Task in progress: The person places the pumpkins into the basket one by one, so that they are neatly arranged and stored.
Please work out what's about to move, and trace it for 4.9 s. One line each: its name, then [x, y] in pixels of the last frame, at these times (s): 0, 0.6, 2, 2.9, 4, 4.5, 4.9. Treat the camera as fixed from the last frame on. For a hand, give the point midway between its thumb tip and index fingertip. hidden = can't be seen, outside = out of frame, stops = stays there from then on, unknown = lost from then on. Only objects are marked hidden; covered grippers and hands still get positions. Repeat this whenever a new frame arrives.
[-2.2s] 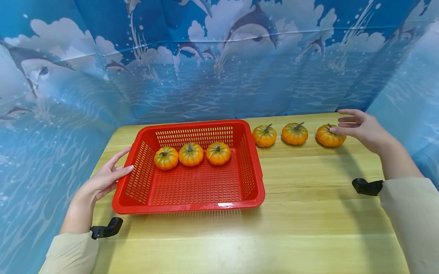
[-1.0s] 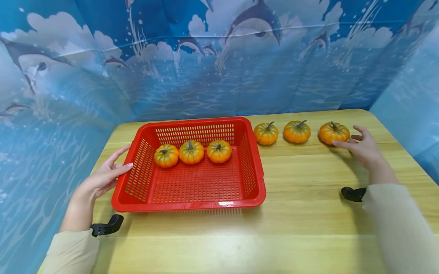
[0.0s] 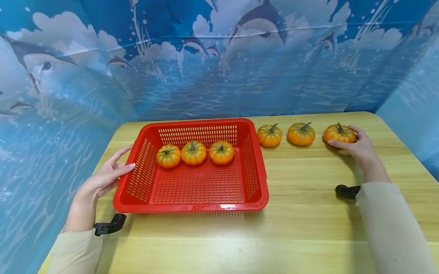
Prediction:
small orange pumpkin: [340, 135] [334, 131] [331, 122] [290, 119] [236, 127] [216, 132] [200, 139]
right hand: [347, 131] [341, 127] [338, 120] [298, 118] [243, 123] [224, 129] [207, 135]

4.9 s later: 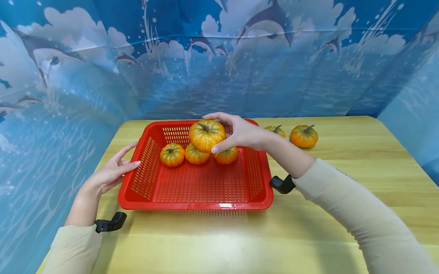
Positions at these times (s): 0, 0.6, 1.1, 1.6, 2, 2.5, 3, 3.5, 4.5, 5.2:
small orange pumpkin: [207, 135] [186, 147] [176, 170] [176, 178] [175, 180] [168, 178] stops
right hand: [214, 133] [191, 145] [180, 169] [181, 177] [180, 182] [174, 179] [179, 173] [190, 153] [255, 132] [303, 133]

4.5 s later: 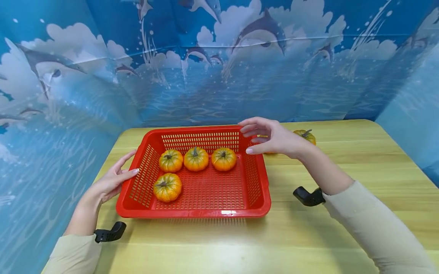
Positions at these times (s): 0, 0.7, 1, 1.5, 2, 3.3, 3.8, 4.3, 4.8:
small orange pumpkin: [305, 139] [305, 139] [305, 139] [305, 139] [305, 139] [300, 141] [300, 134] [285, 130] [266, 131]
right hand: [250, 137] [299, 137] [313, 138] [320, 138] [311, 138] [308, 137] [309, 132] [295, 127] [276, 129]

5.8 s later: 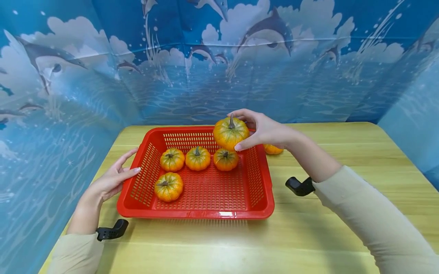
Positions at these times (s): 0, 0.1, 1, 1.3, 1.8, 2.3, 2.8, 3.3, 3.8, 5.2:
small orange pumpkin: [232, 134] [228, 134] [198, 152] [191, 160] [194, 178] [197, 185] stops

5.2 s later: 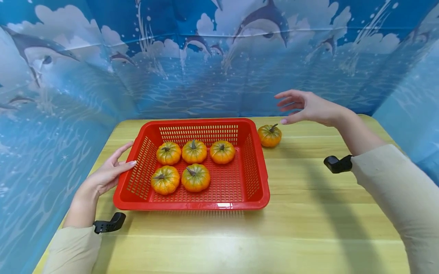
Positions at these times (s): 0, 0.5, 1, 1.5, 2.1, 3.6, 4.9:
right hand: [285, 109] [299, 120] [298, 133] [291, 138] [281, 135] [274, 136] [282, 129]

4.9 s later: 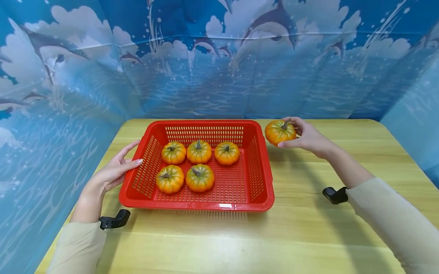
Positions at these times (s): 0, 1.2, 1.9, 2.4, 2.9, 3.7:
small orange pumpkin: [281, 132] [248, 142] [234, 160] [228, 171] [228, 180] [228, 180]
right hand: [288, 132] [255, 140] [241, 159] [235, 172] [234, 180] [231, 180]

